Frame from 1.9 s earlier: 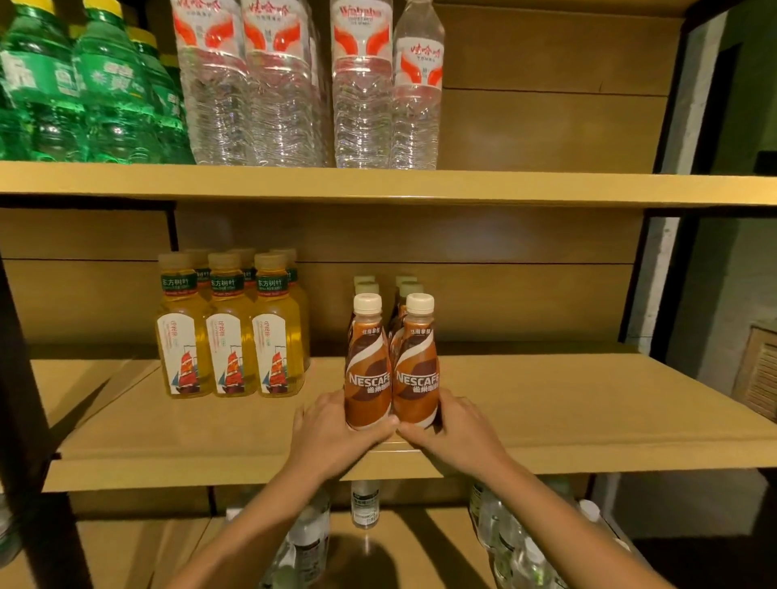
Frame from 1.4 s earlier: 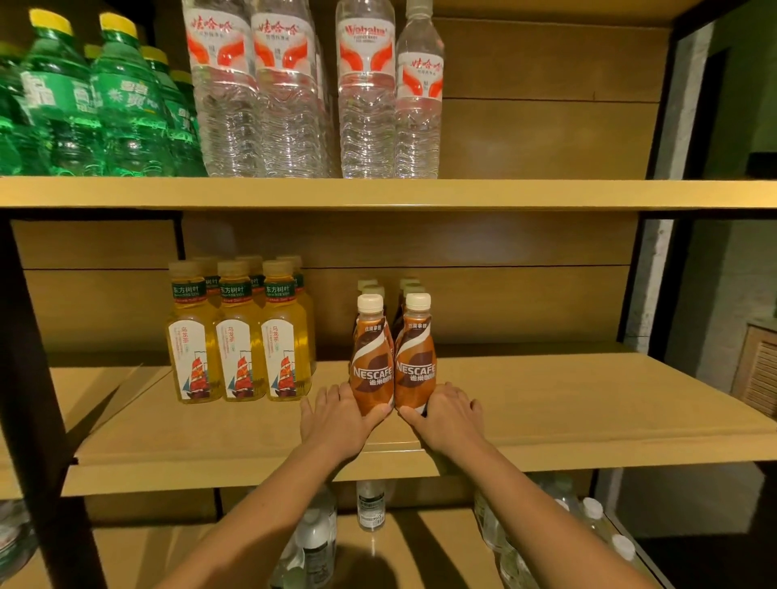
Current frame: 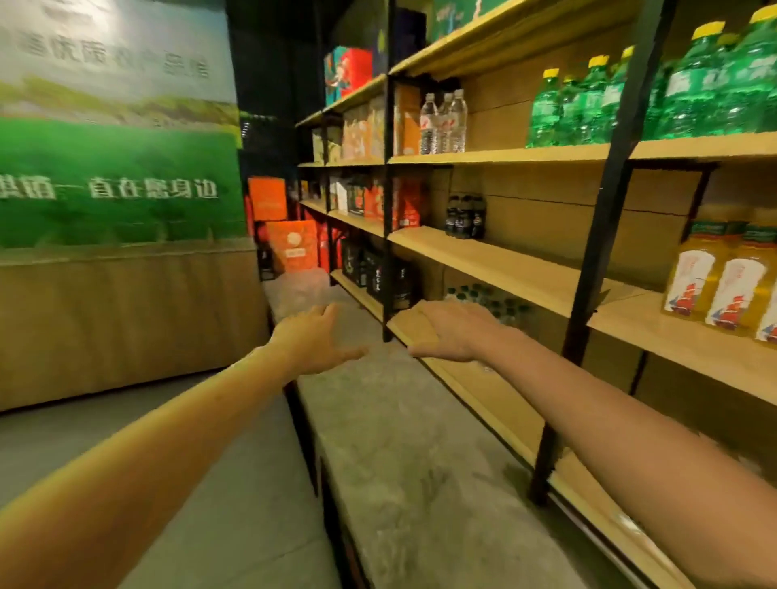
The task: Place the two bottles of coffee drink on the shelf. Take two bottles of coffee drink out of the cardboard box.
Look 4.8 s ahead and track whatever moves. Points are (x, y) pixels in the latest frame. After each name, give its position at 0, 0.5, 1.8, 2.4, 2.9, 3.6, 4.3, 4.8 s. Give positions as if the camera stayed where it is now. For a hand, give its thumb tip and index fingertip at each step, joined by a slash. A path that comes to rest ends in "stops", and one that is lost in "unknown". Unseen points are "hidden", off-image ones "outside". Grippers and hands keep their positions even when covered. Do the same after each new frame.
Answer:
left hand: (370, 343)/(342, 296) outside unknown
right hand: (400, 350)/(418, 316) outside unknown

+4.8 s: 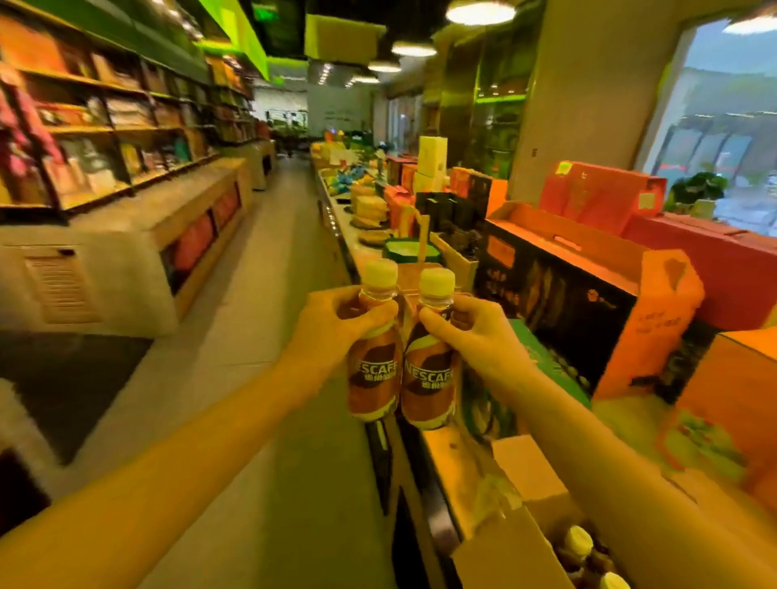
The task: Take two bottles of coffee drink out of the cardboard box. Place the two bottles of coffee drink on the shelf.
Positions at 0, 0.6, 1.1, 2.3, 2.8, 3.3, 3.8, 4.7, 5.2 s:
Nescafe coffee bottle: (374, 347) outside outside outside outside outside outside outside outside
Nescafe coffee bottle: (430, 356) outside outside outside outside outside outside outside outside
left hand: (399, 304)/(399, 292) outside outside outside outside outside outside outside outside
right hand: (417, 312)/(413, 308) outside outside outside outside outside outside outside outside

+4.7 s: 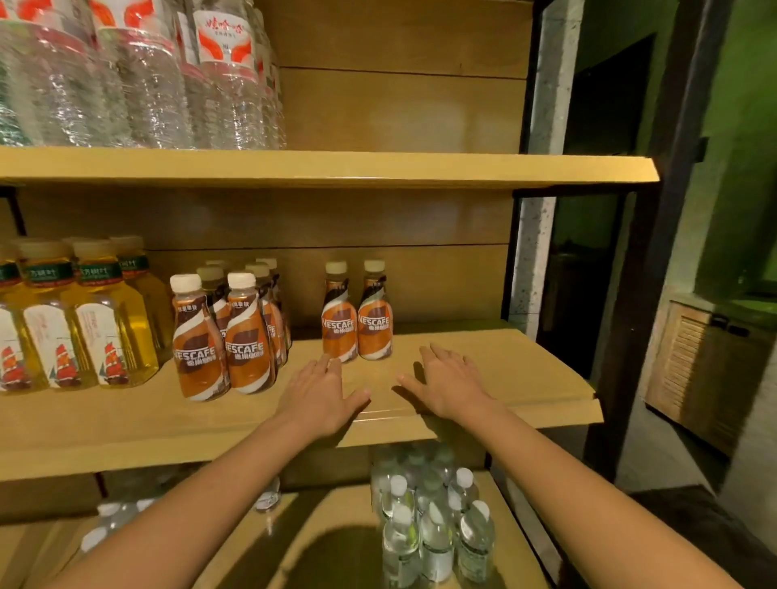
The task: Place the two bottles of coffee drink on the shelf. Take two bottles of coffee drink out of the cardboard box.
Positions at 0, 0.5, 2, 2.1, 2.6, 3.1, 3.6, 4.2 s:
left hand: (375, 385)/(347, 353) (533, 573)/(483, 435) unknown
right hand: (397, 374)/(422, 347) (565, 570)/(621, 472) unknown

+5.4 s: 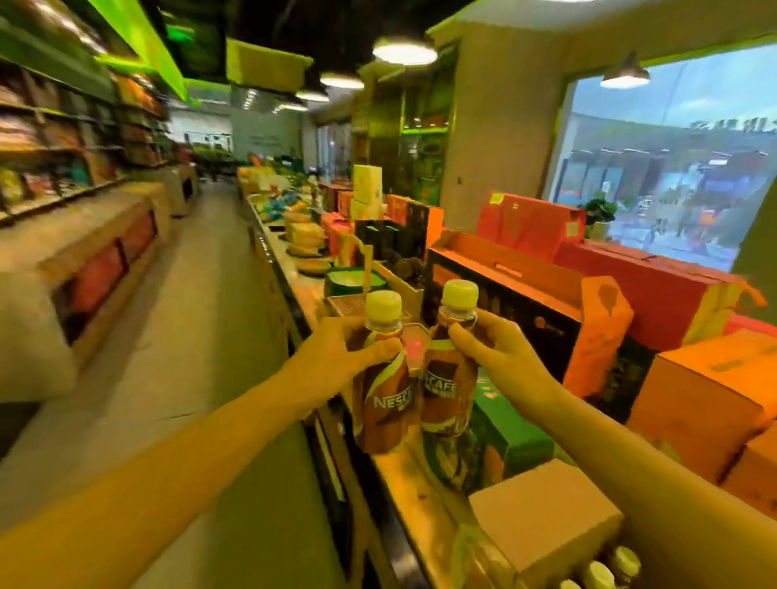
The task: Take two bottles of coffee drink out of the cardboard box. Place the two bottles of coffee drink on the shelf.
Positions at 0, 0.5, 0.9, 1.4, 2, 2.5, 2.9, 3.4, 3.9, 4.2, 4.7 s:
Nescafe coffee bottle: (384, 379) outside hidden hidden hidden hidden hidden hidden hidden hidden hidden
Nescafe coffee bottle: (449, 366) outside hidden hidden hidden hidden hidden hidden hidden hidden hidden
left hand: (384, 340)/(391, 324) outside unknown
right hand: (433, 322)/(422, 310) outside unknown

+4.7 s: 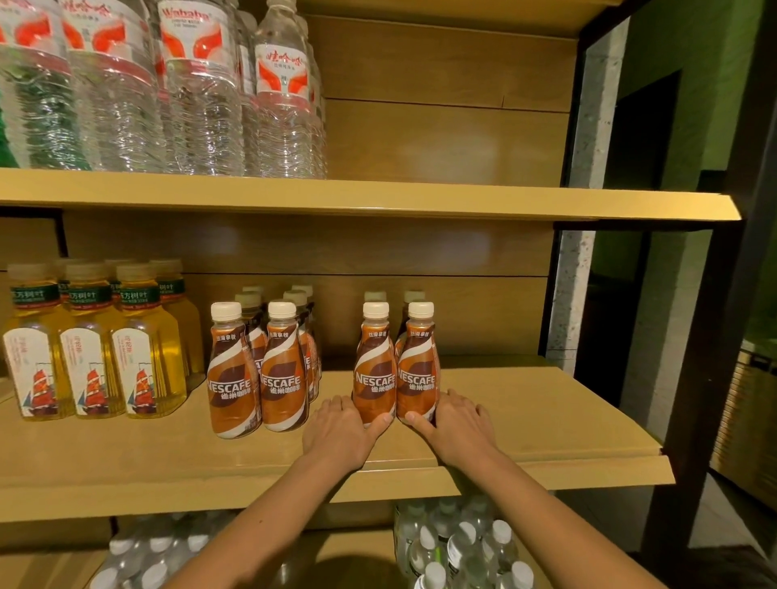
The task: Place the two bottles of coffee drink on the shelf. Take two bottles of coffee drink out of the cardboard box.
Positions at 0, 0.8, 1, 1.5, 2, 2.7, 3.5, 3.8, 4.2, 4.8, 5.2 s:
Nescafe coffee bottle: (418, 368) (412, 355) stops
left hand: (388, 409)/(353, 397) (387, 395)/(345, 380) (389, 393)/(347, 381) (464, 494)/(423, 418) outside/(638, 565) unknown
right hand: (404, 411)/(431, 395) (398, 398)/(424, 387) (399, 397)/(432, 377) (459, 464)/(488, 410) outside unknown

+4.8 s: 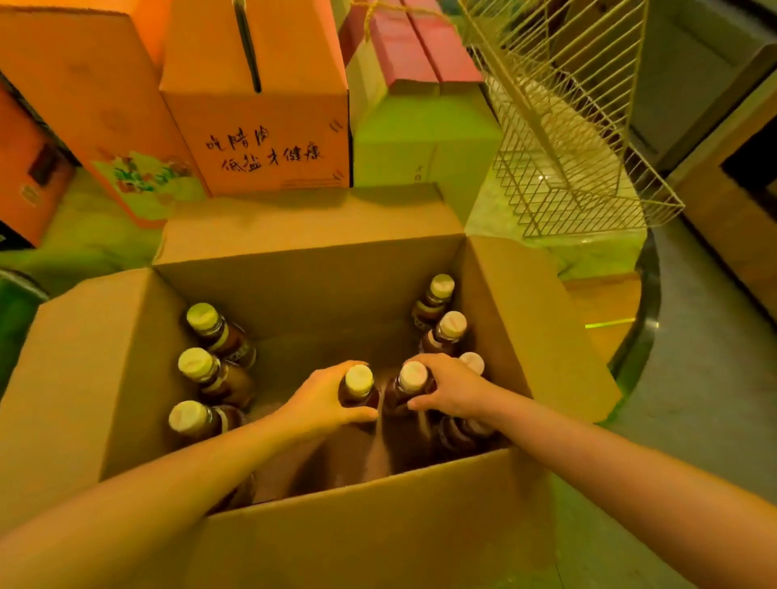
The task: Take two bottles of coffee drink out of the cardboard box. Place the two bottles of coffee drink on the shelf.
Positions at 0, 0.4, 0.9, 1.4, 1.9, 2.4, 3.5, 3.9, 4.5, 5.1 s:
Nescafe coffee bottle: (358, 391) (359, 387) (305, 343) outside hidden hidden hidden hidden hidden hidden
Nescafe coffee bottle: (406, 389) (398, 379) (362, 344) outside hidden hidden hidden hidden hidden hidden
left hand: (379, 415)/(374, 365) (372, 406)/(373, 371) (319, 332)/(321, 307) outside unknown
right hand: (405, 403)/(402, 368) (392, 398)/(383, 368) (351, 343)/(346, 323) outside unknown

